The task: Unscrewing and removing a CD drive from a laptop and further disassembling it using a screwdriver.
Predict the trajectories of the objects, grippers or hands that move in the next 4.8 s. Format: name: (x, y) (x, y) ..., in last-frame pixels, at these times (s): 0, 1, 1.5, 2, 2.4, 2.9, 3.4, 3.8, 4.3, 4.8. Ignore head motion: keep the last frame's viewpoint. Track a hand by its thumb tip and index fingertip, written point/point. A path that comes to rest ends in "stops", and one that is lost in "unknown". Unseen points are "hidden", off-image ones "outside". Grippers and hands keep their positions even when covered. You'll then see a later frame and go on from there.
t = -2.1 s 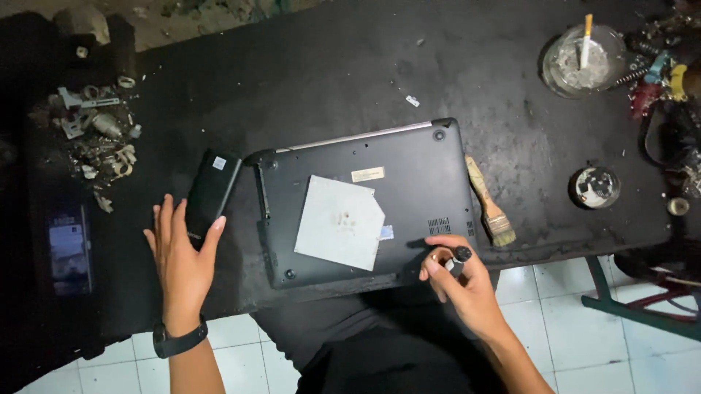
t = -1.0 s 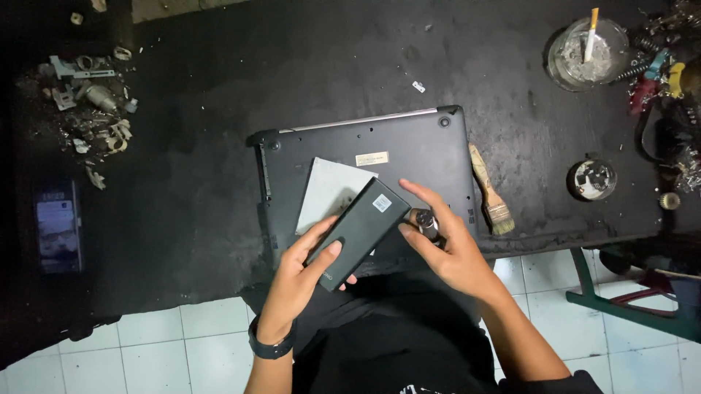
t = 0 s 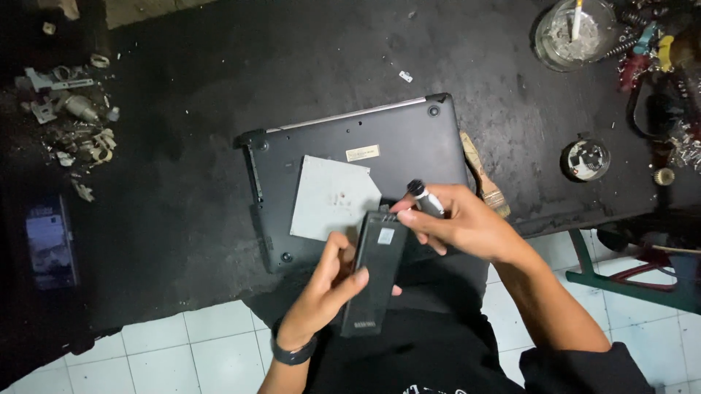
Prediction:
black screwdriver bit case: (373, 274) (393, 249) (390, 242) (395, 242) (395, 245) (394, 245) (388, 244) (375, 247) (361, 287) (352, 318)
black and silver screwdriver: (428, 201) (468, 124) (473, 172) (443, 215) (415, 230) (418, 232) (522, 182) (504, 195) (448, 231) (408, 286)
left hand: (365, 272)/(356, 262) (393, 272)/(391, 225) (390, 269)/(388, 224) (391, 271)/(390, 222) (393, 275)/(391, 226) (393, 277)/(390, 228) (386, 280)/(380, 231) (375, 279)/(372, 235) (359, 308)/(358, 273) (358, 290)/(361, 274)
right hand: (401, 215)/(391, 218) (432, 134)/(440, 148) (437, 201)/(451, 195) (437, 235)/(420, 207) (445, 211)/(416, 217) (449, 205)/(410, 217) (477, 186)/(481, 174) (477, 195)/(471, 190) (437, 236)/(432, 198) (383, 298)/(372, 271)

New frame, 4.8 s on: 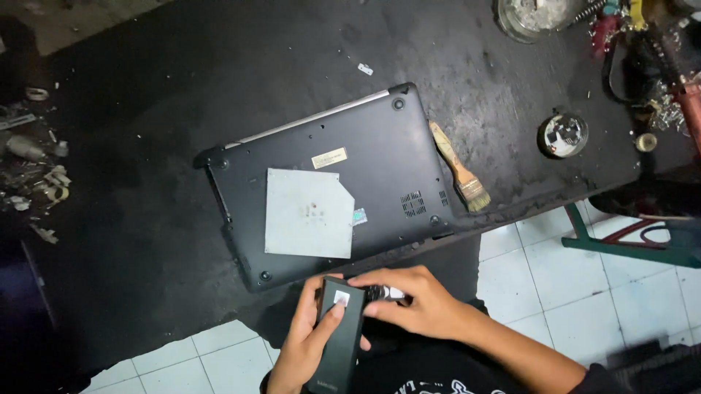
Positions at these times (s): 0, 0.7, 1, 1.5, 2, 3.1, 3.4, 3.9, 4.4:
black screwdriver bit case: (336, 334) (151, 255) (173, 223) (174, 216) stops
black and silver screwdriver: (390, 293) (461, 144) (446, 77) (378, 209) (367, 263) (414, 240) (414, 243) (474, 159) (419, 131)
small screwdriver bit: hidden hidden hidden hidden hidden (366, 258) (366, 259) (428, 201) hidden
left hand: (341, 302)/(344, 282) (146, 233)/(73, 218) (179, 198)/(138, 158) (273, 255)/(260, 224) (363, 291)/(360, 283) (349, 262)/(350, 260) (350, 263)/(349, 264) (311, 251)/(298, 218) (311, 209)/(261, 174)
right hand: (365, 309)/(352, 282) (434, 162)/(422, 149) (405, 106)/(408, 89) (366, 257)/(369, 258) (362, 287)/(372, 296) (403, 246)/(446, 220) (402, 247)/(444, 225) (453, 167)/(513, 116) (445, 106)/(465, 61)

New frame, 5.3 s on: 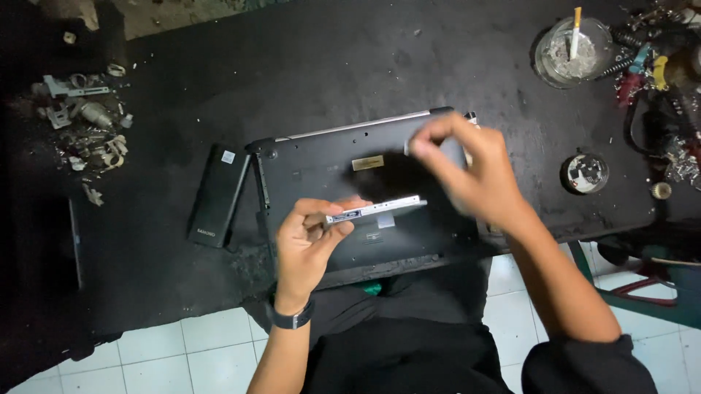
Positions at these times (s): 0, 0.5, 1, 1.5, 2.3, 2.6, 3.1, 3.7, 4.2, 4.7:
silver CD drive: (375, 209) (373, 218) (378, 224) (380, 224) (377, 227) (377, 227) (378, 227) (379, 227) (381, 219) (382, 218)
small metal bracket: (407, 148) (390, 212) (409, 213) (400, 218) (387, 225) (386, 225) (387, 226) (388, 227) (383, 223) (384, 223)
left hand: (361, 224)/(346, 212) (375, 232)/(356, 213) (385, 227)/(377, 220) (386, 227)/(380, 220) (390, 229)/(381, 221) (389, 228)/(383, 221) (389, 229)/(383, 222) (389, 227)/(383, 222) (388, 222)/(381, 218) (386, 222)/(381, 218)
right hand: (410, 150)/(414, 144) (395, 211)/(390, 214) (417, 214)/(418, 212) (415, 219)/(411, 205) (392, 222)/(388, 226) (394, 219)/(388, 224) (393, 222)/(388, 219) (392, 220)/(386, 217) (422, 195)/(408, 194) (422, 196)/(407, 199)

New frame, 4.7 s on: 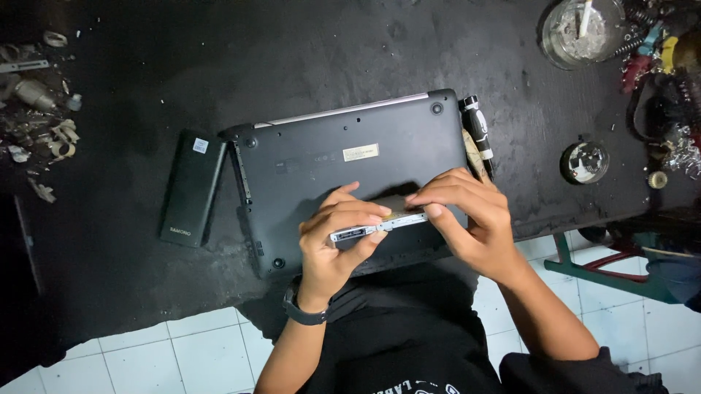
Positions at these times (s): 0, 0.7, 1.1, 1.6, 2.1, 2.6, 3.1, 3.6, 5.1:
right hand: (427, 200)/(409, 202) (426, 202)/(409, 204) (426, 194)/(407, 193) (394, 85)/(384, 74) (371, 72)/(372, 69) (374, 69)/(388, 70) (423, 207)/(420, 195) (405, 232)/(413, 168) (408, 231)/(404, 221)

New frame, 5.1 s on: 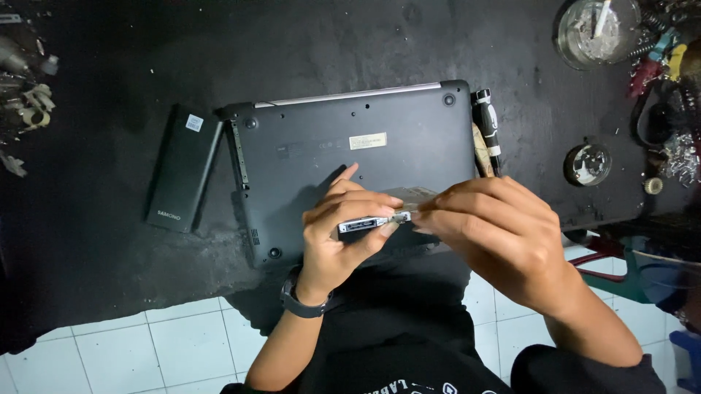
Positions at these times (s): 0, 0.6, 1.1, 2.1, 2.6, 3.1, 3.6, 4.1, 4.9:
right hand: (425, 227)/(422, 217) (428, 222)/(415, 214) (423, 224)/(414, 210) (416, 219)/(424, 213) (437, 222)/(411, 215) (417, 222)/(406, 211) (417, 226)/(419, 215) (414, 220)/(430, 213) (426, 229)/(412, 215)

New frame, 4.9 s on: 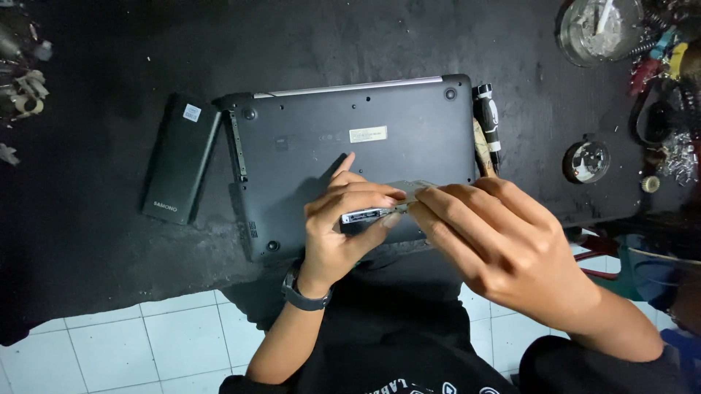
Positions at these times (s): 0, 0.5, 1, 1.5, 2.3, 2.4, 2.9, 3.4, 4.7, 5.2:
black and silver screwdriver: (489, 121) (489, 121) (489, 121) (489, 121) (489, 121) (492, 113) (581, 112) (514, 190) (471, 215) (480, 213)
silver CD drive: (389, 208) (392, 208) (395, 206) (395, 207) (405, 205) (405, 203) (406, 202) (397, 206) (390, 207) (389, 205)
small screwdriver bit: hidden hidden hidden hidden hidden hidden (508, 160) (426, 203) (423, 209) (421, 207)
right hand: (429, 219)/(415, 206) (445, 222)/(420, 205) (441, 211)/(420, 206) (446, 220)/(422, 204) (511, 111)/(531, 95) (489, 130)/(511, 107) (555, 121)/(649, 90) (501, 203)/(587, 163) (442, 224)/(514, 196) (440, 215)/(534, 225)

